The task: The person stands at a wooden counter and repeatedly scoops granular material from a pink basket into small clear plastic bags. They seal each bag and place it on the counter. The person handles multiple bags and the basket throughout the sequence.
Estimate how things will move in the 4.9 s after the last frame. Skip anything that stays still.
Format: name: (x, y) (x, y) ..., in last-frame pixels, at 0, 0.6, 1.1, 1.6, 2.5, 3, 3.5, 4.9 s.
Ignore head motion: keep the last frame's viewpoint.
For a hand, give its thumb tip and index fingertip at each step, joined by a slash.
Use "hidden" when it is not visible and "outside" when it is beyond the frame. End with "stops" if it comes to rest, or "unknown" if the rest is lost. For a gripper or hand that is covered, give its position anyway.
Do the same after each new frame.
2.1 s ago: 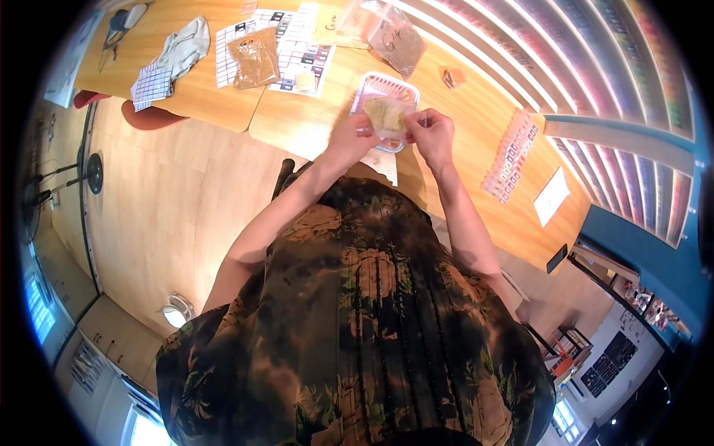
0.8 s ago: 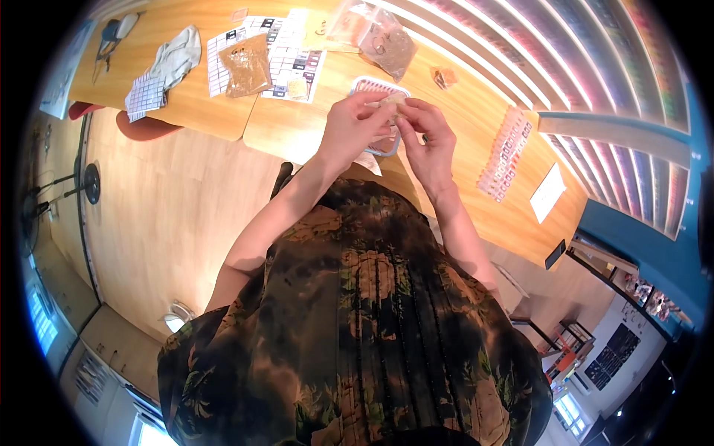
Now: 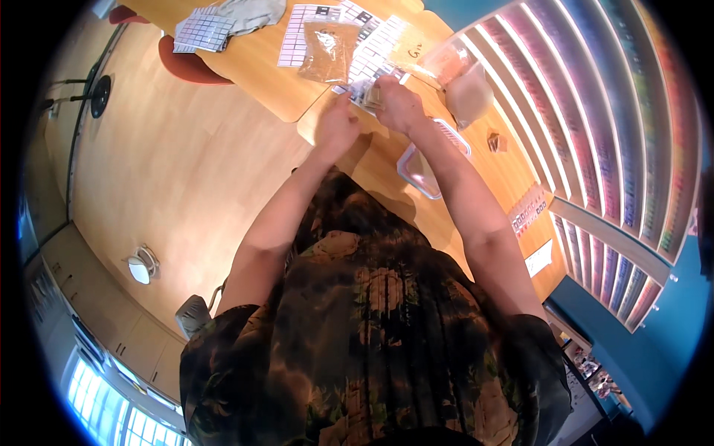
small clear box of yellow beads: (376, 91) (395, 85) (499, 153) (496, 140) hidden hidden (509, 161) (509, 161)
small clear box of yellow beads: (370, 99) (385, 94) (498, 155) (495, 143) hidden hidden (508, 164) (508, 164)
left hand: (358, 120)/(351, 95) (370, 101)/(374, 82) (381, 138)/(387, 126) (375, 150)/(379, 140) (418, 176)/(417, 170) (402, 158)/(397, 156) (409, 147)/(404, 144) (430, 141)/(421, 132)
right hand: (380, 109)/(380, 86) (385, 104)/(393, 88) (488, 160)/(505, 155) (483, 143)/(501, 136) (463, 158)/(463, 150) (453, 133)/(453, 134) (448, 127)/(448, 124) (440, 129)/(439, 123)

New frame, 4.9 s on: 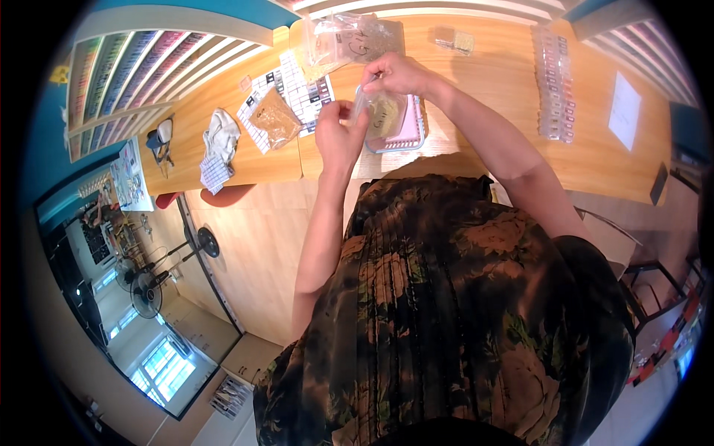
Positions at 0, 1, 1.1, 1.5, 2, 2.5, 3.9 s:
zip bag of pale yellow beads (G11): (382, 115) (380, 115) (379, 116) (378, 118) (378, 115) (348, 126) (358, 129)
left hand: (363, 111)/(351, 112) (363, 97)/(361, 101) (362, 101)/(360, 106) (360, 109)/(359, 114) (360, 111)/(360, 113) (338, 89)/(338, 89) (343, 86)/(341, 86)
right hand: (366, 92)/(362, 88) (367, 77)/(370, 78) (368, 79)/(371, 79) (364, 82)/(369, 81) (366, 78)/(366, 73) (363, 162)/(331, 133) (349, 148)/(319, 118)

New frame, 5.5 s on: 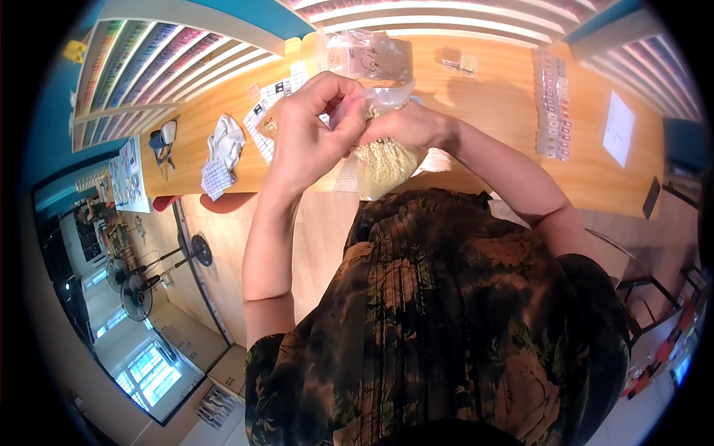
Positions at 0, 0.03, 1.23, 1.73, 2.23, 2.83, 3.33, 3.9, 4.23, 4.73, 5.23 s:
zip bag of pale yellow beads (G11): (386, 147) (386, 147) (382, 158) (384, 177) (339, 143) (315, 106) (330, 140) (271, 144) stops
left hand: (366, 106)/(359, 102) (365, 106)/(358, 103) (358, 113)/(354, 117) (386, 132)/(374, 124) (302, 93)/(311, 87) (341, 126)/(329, 109) (325, 142)/(334, 137) (302, 134)/(278, 123) (316, 134)/(292, 118) (323, 81)/(309, 84) (330, 55)/(331, 55)
right hand: (352, 138)/(339, 136) (351, 137)/(339, 135) (346, 153)/(338, 153) (357, 173)/(344, 170) (366, 167)/(347, 136) (335, 131)/(331, 91) (361, 154)/(357, 138) (396, 149)/(397, 141) (405, 155)/(405, 148) (410, 161)/(411, 155) (418, 166)/(418, 160)

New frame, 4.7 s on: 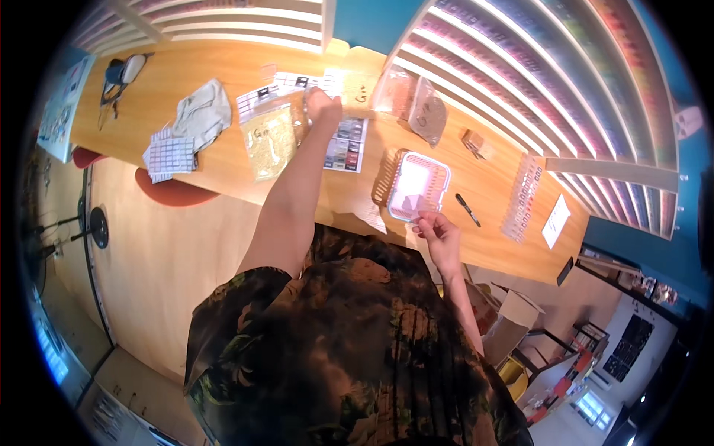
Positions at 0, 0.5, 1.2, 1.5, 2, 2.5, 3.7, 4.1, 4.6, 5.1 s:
zip bag of tan-orange beads (G12): (359, 90) (365, 77) (426, 102) (418, 97) (412, 107) (424, 184) (435, 190) (435, 190) (430, 184) (406, 175)
left hand: (340, 98)/(323, 94) (371, 80)/(368, 79) (431, 88)/(425, 91) (412, 77)/(406, 79) (385, 71)/(392, 79) (413, 175)/(412, 179) (421, 187)/(416, 189) (416, 179)/(408, 179) (405, 183)/(401, 180) (362, 170)/(370, 160)
right hand: (422, 221)/(420, 214) (424, 226)/(422, 220) (424, 209)/(422, 203) (425, 204)/(423, 199) (426, 199)/(432, 199) (432, 196)/(438, 195) (442, 196)/(442, 204) (455, 199)/(451, 208) (507, 186)/(505, 187) (523, 175)/(523, 172)

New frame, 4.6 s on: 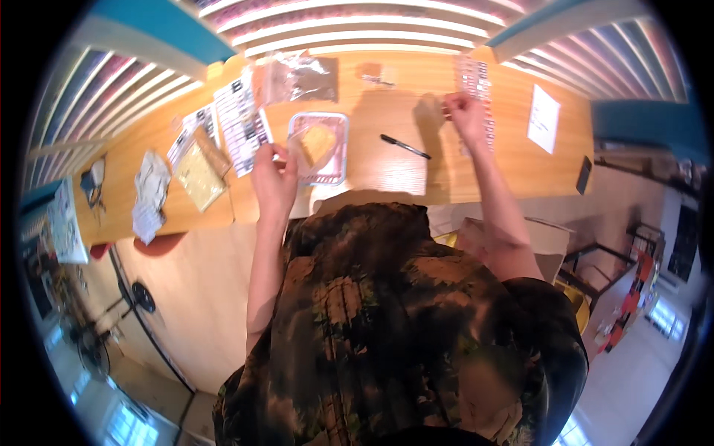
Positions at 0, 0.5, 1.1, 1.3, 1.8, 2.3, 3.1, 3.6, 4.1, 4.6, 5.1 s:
zip bag of tan-orange beads (G12): (315, 145) (303, 146) (306, 146) (306, 146) (306, 146) (306, 146) (306, 146) (306, 146) (306, 146) (299, 151) (320, 144)
small clear hinged box: hidden hidden hidden hidden (450, 63) (417, 67) (424, 65) (374, 165) (340, 183) (285, 138) (318, 145)
small clear empty box: hidden hidden hidden hidden hidden (417, 75) (421, 92) stops
small clear empty box: hidden hidden hidden hidden hidden (415, 63) (418, 78) stops
left hand: (292, 157)/(283, 156) (262, 163)/(265, 151) (265, 165)/(266, 156) (266, 168)/(267, 161) (269, 166)/(270, 160) (272, 164)/(272, 157) (274, 151)/(261, 130) (371, 180)/(374, 150) (334, 201)/(321, 171) (280, 158)/(272, 162) (316, 155)/(314, 157)
right hand: (446, 100)/(445, 102) (466, 79)/(466, 77) (471, 61)/(473, 57) (460, 61)/(466, 58) (449, 62)/(455, 58) (419, 75)/(422, 67) (421, 73)/(427, 60) (367, 169)/(359, 160) (364, 168)/(345, 164) (284, 134)/(290, 131) (322, 149)/(328, 145)

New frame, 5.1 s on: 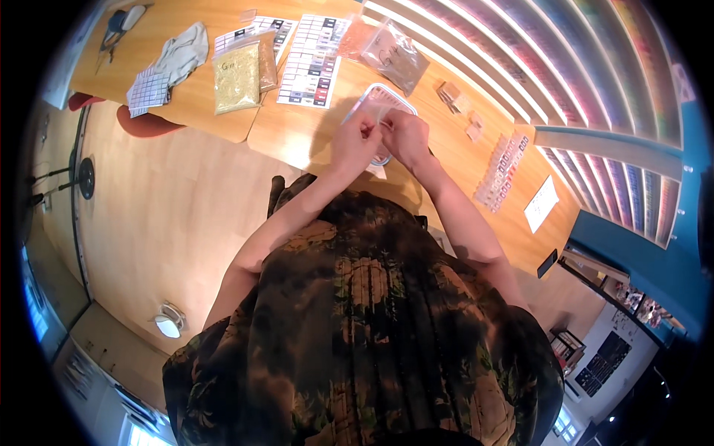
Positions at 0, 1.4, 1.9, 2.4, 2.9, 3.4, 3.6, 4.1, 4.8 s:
zip bag of tan-orange beads (G12): (376, 120) (381, 124) (378, 128) (381, 130) (385, 129) (392, 125) stops
small clear hinged box: (379, 120) (388, 120) (380, 129) (378, 129) (384, 128) (381, 120) (383, 118) (403, 132) (454, 127)
left hand: (378, 127)/(373, 128) (374, 128)/(367, 127) (371, 136)/(371, 135) (371, 135)/(370, 133) (375, 135)/(371, 133) (382, 137)/(384, 106) (389, 137)/(381, 107) (404, 135)/(399, 131) (392, 147)/(390, 144)
right hand: (381, 126)/(388, 126) (405, 119)/(406, 126) (386, 126)/(393, 130) (392, 128)/(395, 134) (403, 129)/(405, 134) (415, 117)/(407, 121) (409, 128)/(404, 118) (403, 152)/(421, 138) (472, 123)/(481, 113)

